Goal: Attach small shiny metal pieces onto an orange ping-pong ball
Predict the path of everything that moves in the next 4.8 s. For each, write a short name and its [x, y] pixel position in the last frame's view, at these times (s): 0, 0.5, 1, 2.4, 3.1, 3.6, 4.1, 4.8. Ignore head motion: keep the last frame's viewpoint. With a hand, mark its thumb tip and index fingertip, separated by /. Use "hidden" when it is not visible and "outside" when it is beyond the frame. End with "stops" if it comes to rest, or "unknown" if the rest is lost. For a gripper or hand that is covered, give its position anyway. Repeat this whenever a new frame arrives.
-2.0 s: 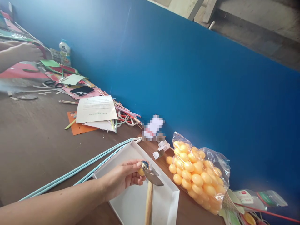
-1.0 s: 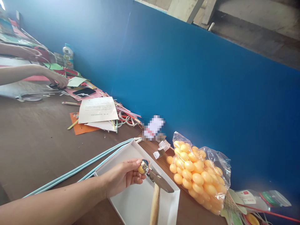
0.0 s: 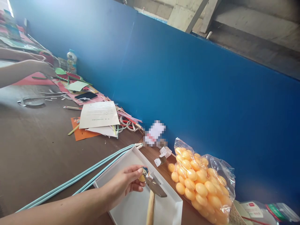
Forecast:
small wooden-handled hammer: [152, 200] [153, 198] [155, 202] hidden outside stops
left hand: [144, 169]/[149, 170] [144, 169]/[148, 170] [144, 168]/[148, 171] [143, 168]/[150, 172] [144, 170]/[148, 175] [143, 170]/[148, 175] [144, 172]/[148, 179] [143, 170]/[149, 176]
right hand: [220, 166]/[193, 170] [189, 182]/[174, 182] [178, 181]/[176, 178] unknown

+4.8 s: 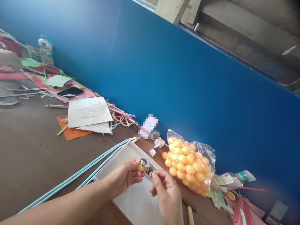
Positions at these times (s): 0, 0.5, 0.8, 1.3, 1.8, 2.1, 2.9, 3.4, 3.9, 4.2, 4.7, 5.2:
orange ping-pong ball with shiny metal pieces: [142, 166] [143, 168] [145, 170] [146, 172] [147, 172] [147, 172] [147, 172] stops
small shiny metal tack: [151, 173] [150, 177] [148, 178] [150, 176] [150, 176] [150, 176] [150, 178] stops
left hand: [141, 160]/[146, 164] [141, 163]/[147, 159] [142, 163]/[149, 163] [145, 168]/[148, 166] [146, 169]/[149, 165] [146, 169]/[149, 165] [147, 170]/[150, 166] [147, 171]/[150, 165] [147, 172]/[150, 165] [147, 173]/[150, 165] stops
right hand: [154, 174]/[153, 176] [154, 180]/[152, 177] [152, 180]/[150, 179] [151, 179]/[149, 180] [152, 179]/[151, 179] [152, 180]/[151, 181] [152, 182]/[152, 183] [152, 182]/[153, 184] [153, 183]/[153, 185] stops

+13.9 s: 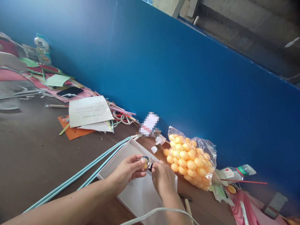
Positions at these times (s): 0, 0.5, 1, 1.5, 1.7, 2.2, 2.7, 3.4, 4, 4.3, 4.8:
orange ping-pong ball with shiny metal pieces: [145, 163] [145, 164] [147, 163] [147, 164] [148, 165] [150, 166] stops
small shiny metal tack: hidden [157, 167] [155, 171] stops
left hand: [146, 160]/[147, 160] [144, 158]/[147, 162] [145, 160]/[147, 161] [146, 161]/[148, 161] [146, 161]/[147, 161] [148, 165]/[149, 163] [149, 166]/[151, 163] stops
right hand: [157, 168]/[154, 171] [159, 167]/[158, 171] [158, 172]/[157, 173] [158, 173]/[157, 172] [156, 173]/[155, 174] [155, 173]/[155, 172] [156, 173]/[156, 175] [156, 172]/[156, 174] [156, 173]/[156, 175] stops

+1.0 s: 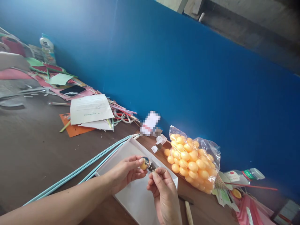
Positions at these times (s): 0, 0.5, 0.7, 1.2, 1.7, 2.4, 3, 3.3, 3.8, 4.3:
left hand: [144, 160]/[146, 160] [144, 161]/[147, 161] [144, 161]/[146, 160] [146, 165]/[148, 163] [147, 166]/[149, 162] [147, 165]/[149, 162] [148, 166]/[150, 162] [148, 167]/[150, 162] stops

